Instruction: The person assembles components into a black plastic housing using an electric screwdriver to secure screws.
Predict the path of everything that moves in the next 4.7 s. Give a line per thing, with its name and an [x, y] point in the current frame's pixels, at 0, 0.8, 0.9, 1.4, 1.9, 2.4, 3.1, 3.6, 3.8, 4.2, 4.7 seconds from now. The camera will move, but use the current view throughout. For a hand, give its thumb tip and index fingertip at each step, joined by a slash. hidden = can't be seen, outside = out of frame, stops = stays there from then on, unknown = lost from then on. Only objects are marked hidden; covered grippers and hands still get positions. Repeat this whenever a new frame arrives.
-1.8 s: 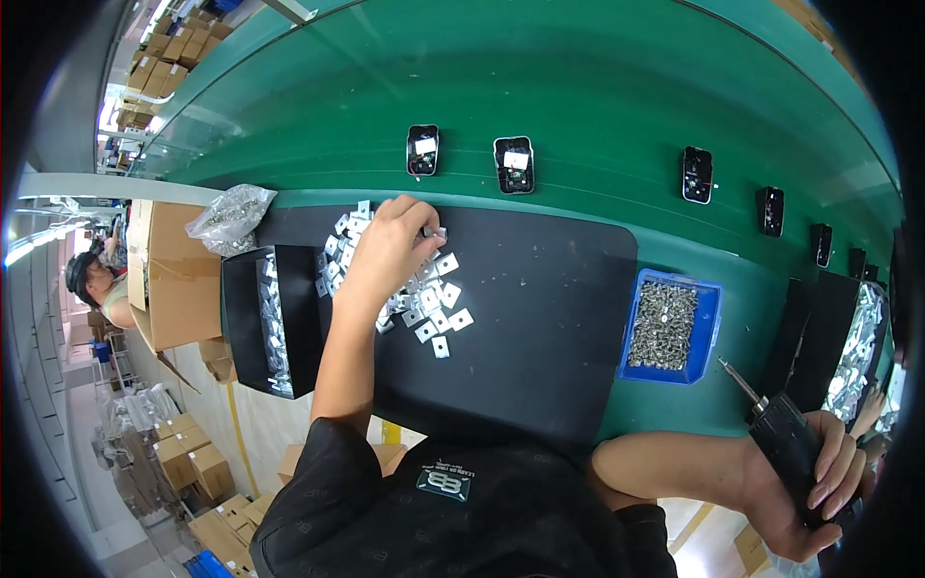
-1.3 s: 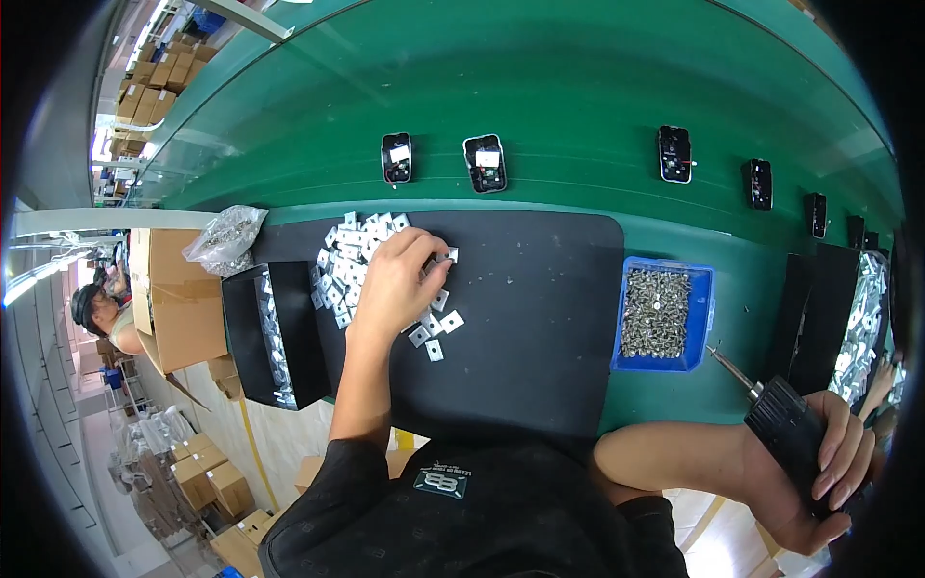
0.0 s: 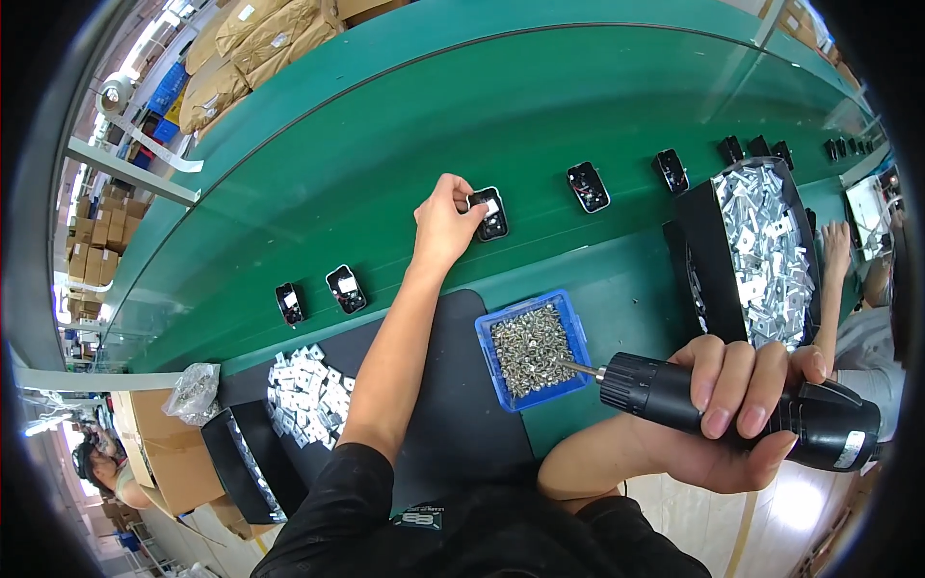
black electric screwdriver: [730, 405] [724, 419] [720, 417] [690, 428] [683, 422] [679, 423] [655, 471] [656, 461] [651, 426] [722, 463] [715, 472]
black plastic housing: [488, 214] [488, 239] [502, 286] [524, 344] [519, 349] [516, 355] [521, 391] [527, 403] [536, 401] [508, 362] [413, 269]
square metal plate: [481, 208] [478, 239] [487, 282] [502, 336] [496, 341] [493, 346] [511, 381] [522, 394] [531, 392] [462, 318] [411, 262]
small silver screw: [564, 363] [546, 367] [546, 345] [510, 342] [507, 343] [505, 347] [498, 384] hidden hidden hidden hidden
left hand: [482, 210]/[471, 190] [503, 280]/[472, 197] [515, 329]/[485, 227] [530, 381]/[531, 290] [531, 385]/[531, 294] [527, 391]/[532, 298] [527, 426]/[553, 341] [531, 444]/[566, 363] [538, 441]/[574, 363] [522, 395]/[545, 325] [424, 292]/[396, 233]
right hand: [793, 453]/[819, 355] [778, 467]/[816, 370] [776, 472]/[818, 382] [734, 492]/[792, 403] [725, 474]/[783, 387] [721, 479]/[778, 390] [630, 549]/[720, 476] [624, 535]/[688, 480] [629, 500]/[683, 418] [752, 540]/[799, 491] [737, 555]/[799, 495]

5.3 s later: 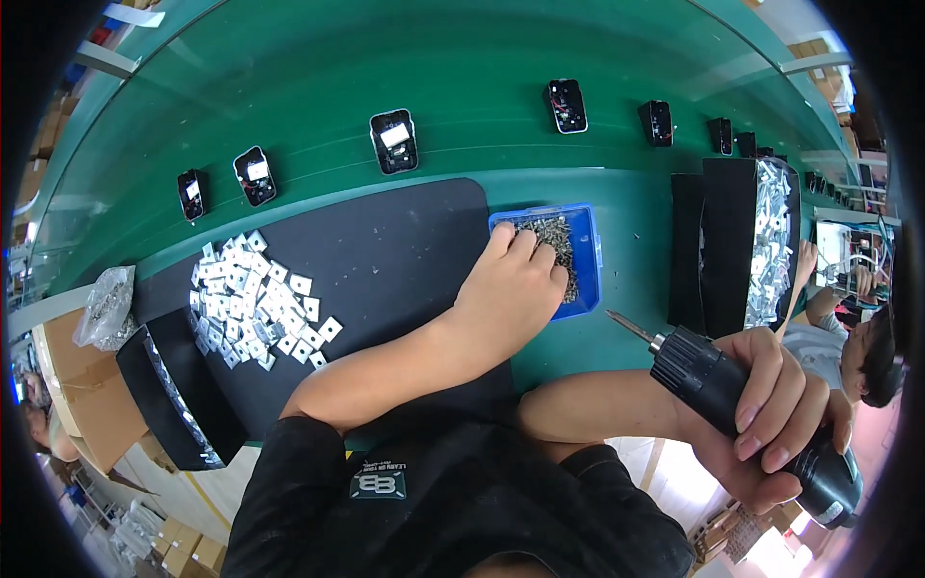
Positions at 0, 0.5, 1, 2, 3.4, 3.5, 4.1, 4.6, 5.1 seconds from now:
black electric screwdriver: [757, 419] [760, 415] [764, 413] [766, 402] [750, 373] [751, 375] [760, 382] [769, 390] [791, 396]
square metal plate: hidden hidden hidden hidden hidden hidden [328, 298] [381, 263] [513, 100]
small silver screw: hidden [597, 302] [608, 304] [607, 303] [617, 294] [619, 295] [626, 300] [653, 309] [709, 314]
left hand: [539, 286]/[540, 281] [576, 305]/[587, 296] [582, 312]/[606, 297] [575, 311]/[610, 289] [331, 275]/[319, 265] [333, 279]/[323, 261] [326, 309]/[321, 292] [375, 274]/[366, 262] [505, 103]/[498, 90]
right hand: [787, 503]/[838, 439] [787, 496]/[833, 439] [790, 495]/[841, 427] [787, 488]/[841, 421] [800, 449]/[835, 379] [803, 450]/[836, 384] [805, 454]/[836, 393] [795, 470]/[834, 405] [795, 459]/[834, 393]

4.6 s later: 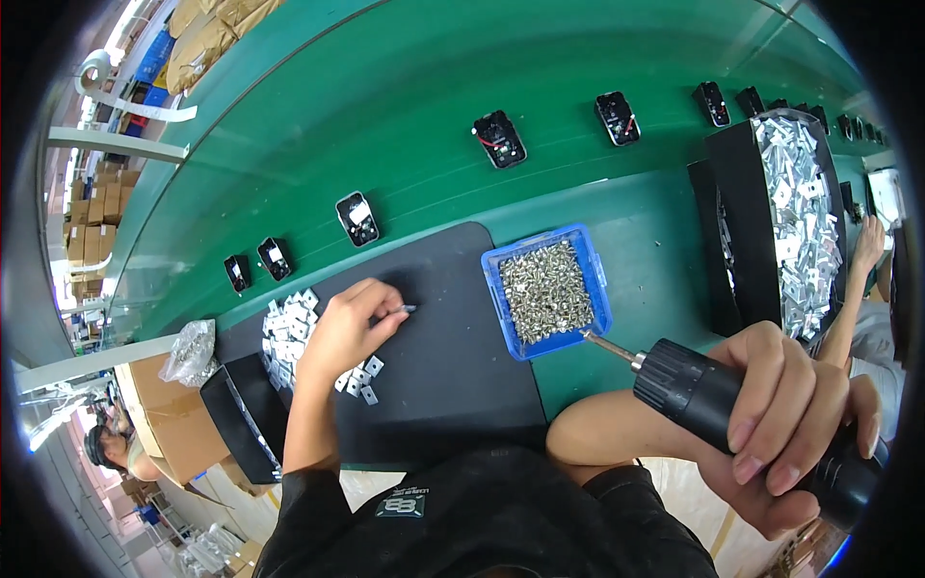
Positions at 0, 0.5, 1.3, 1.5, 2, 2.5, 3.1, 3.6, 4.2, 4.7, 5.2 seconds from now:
black electric screwdriver: [759, 422] [789, 431] [794, 419] [794, 419] [794, 415] [792, 418] [766, 399] [751, 393] [749, 387] [745, 392] [789, 435]
black plastic housing: [499, 139] [499, 139] [499, 139] [499, 139] [480, 147] [477, 152] [540, 290] [547, 307] [548, 311] [558, 316] [502, 222]
square metal plate: [406, 309] [494, 138] [485, 144] [482, 145] [474, 146] [471, 149] [537, 280] [548, 293] [550, 298] [559, 303] [467, 230]
small silver screw: [585, 334] [629, 335] [635, 327] [635, 327] [635, 324] [622, 331] [569, 301] [542, 300] [535, 301] [544, 303] hidden
left hand: [402, 319]/[392, 309] [486, 144]/[478, 134] [479, 141]/[473, 119] [477, 143]/[469, 118] [473, 148]/[470, 132] [479, 187]/[457, 122] [538, 335]/[543, 231] [547, 351]/[558, 245] [548, 349]/[564, 250] [556, 358]/[573, 259] [509, 258]/[501, 177]
right hand: [782, 538]/[857, 441] [786, 521]/[862, 419] [789, 506]/[864, 404] [791, 503]/[864, 404] [795, 500]/[866, 394] [782, 502]/[862, 402] [796, 478]/[860, 380] [774, 483]/[848, 373] [751, 466]/[825, 386] [735, 484]/[818, 404] [807, 518]/[861, 453]

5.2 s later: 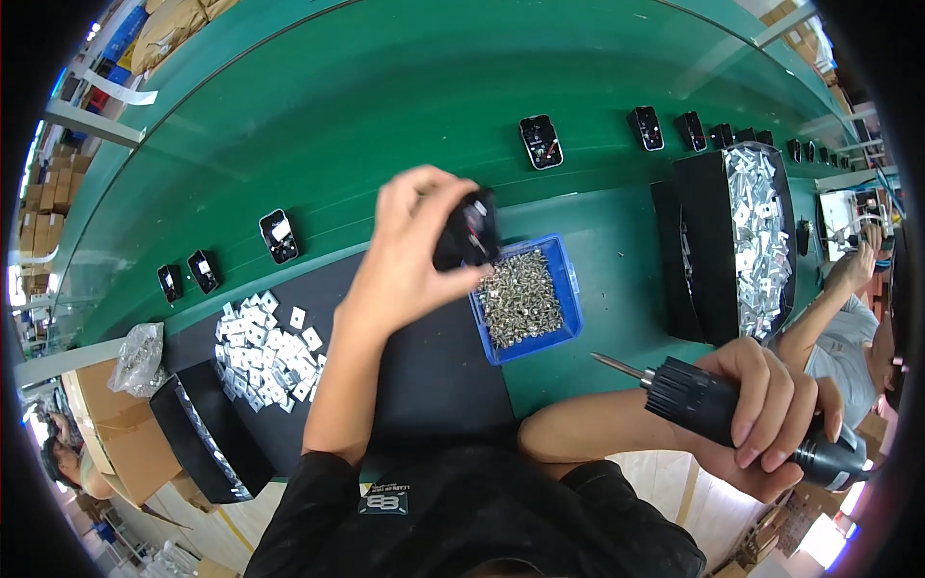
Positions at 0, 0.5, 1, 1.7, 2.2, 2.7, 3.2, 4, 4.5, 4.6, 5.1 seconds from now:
black electric screwdriver: [756, 420] [736, 393] [744, 386] [752, 394] [741, 382] [738, 374] [740, 388] stops
black plastic housing: [468, 230] [357, 202] stops
square metal plate: [423, 238] [356, 195] stops
left hand: [470, 265]/[468, 185] [384, 221]/[343, 163] [303, 551]/[281, 526] [279, 479]/[270, 461] [540, 333]/[541, 318] [557, 319]/[553, 316] [562, 318]/[566, 307] [559, 325]/[564, 304] [558, 324]/[563, 302] [557, 324]/[562, 301] [530, 308]/[534, 299]
right hand: [784, 487]/[826, 430] [778, 461]/[826, 394] [806, 444]/[841, 385] [800, 468]/[841, 409] [800, 461]/[845, 388] [826, 456]/[863, 394] [792, 453]/[831, 380] [779, 470]/[833, 379] [783, 463]/[839, 364] [782, 464]/[839, 365] [777, 459]/[837, 356]

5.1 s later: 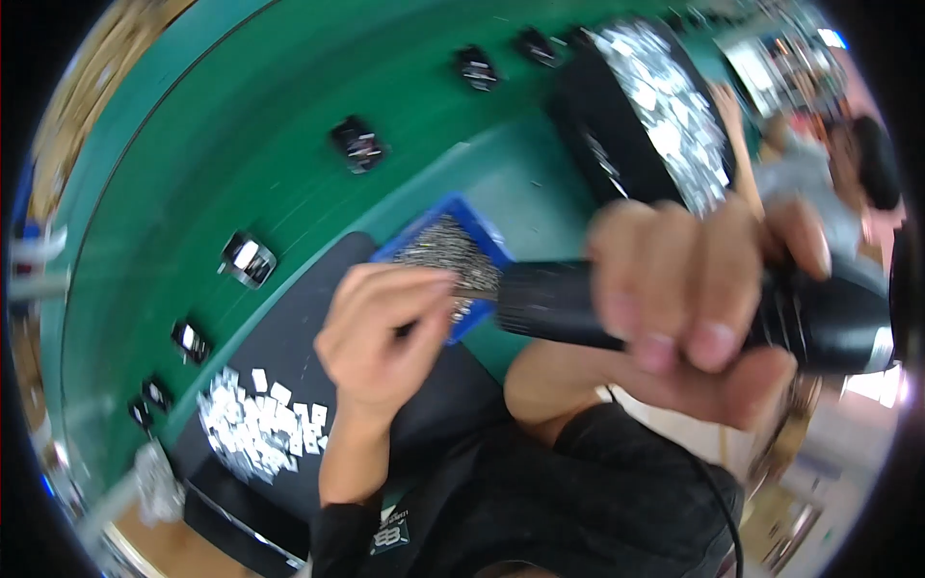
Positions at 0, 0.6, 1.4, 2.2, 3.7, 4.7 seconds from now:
black electric screwdriver: [694, 308] [737, 323] [825, 368] [727, 213] [786, 251] [784, 248]
black plastic housing: [358, 144] [358, 144] [358, 144] [358, 144] [358, 144] [316, 175]
small silver screw: hidden hidden hidden [499, 229] [593, 187] [577, 189]
left hand: [443, 293]/[438, 286] [457, 309]/[450, 297] [664, 556]/[713, 492] [687, 520]/[710, 487] [328, 176]/[315, 174] [342, 205]/[297, 146]
right hand: [778, 389]/[821, 229] [786, 373]/[818, 238] [797, 398]/[851, 278] [815, 221]/[805, 130] [834, 322]/[859, 238] [839, 328]/[863, 231]

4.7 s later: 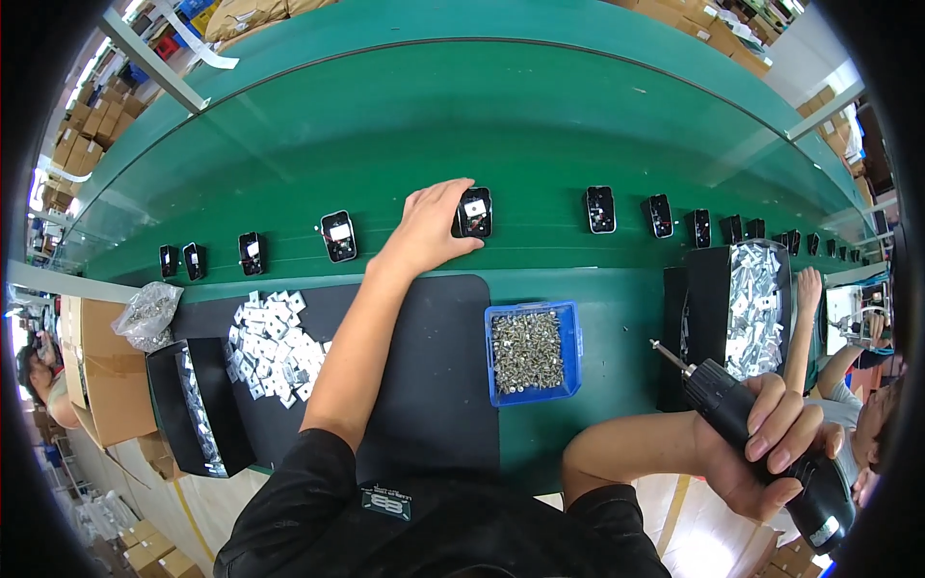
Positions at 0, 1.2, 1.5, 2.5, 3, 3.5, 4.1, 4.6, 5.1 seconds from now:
black electric screwdriver: [766, 441] [723, 419] [720, 419] [725, 408] [721, 395] [764, 436] [657, 380] [716, 438] [738, 434]
black plastic housing: [473, 214] [568, 330] [563, 342] [575, 378] [578, 379] [500, 242] [442, 230] stops
square metal plate: [474, 208] [565, 321] [562, 334] [578, 372] [580, 374] [502, 235] [474, 229] [451, 226] [451, 226]
small silver screw: [653, 342] [569, 318] [566, 328] [576, 362] [577, 362] hidden hidden hidden hidden
left hand: [471, 248]/[468, 180] [551, 363]/[588, 281] [547, 376]/[585, 296] [552, 413]/[602, 343] [553, 418]/[597, 343] [499, 271]/[499, 206] [474, 242]/[465, 191] [545, 372]/[544, 361] [552, 372]/[551, 371]
right hand: [782, 509]/[832, 446] [746, 487]/[811, 414] [729, 486]/[777, 440] [710, 484]/[767, 430] [722, 475]/[793, 383] [788, 493]/[841, 430] [643, 391]/[697, 327] [757, 495]/[823, 410] [776, 479]/[826, 407]

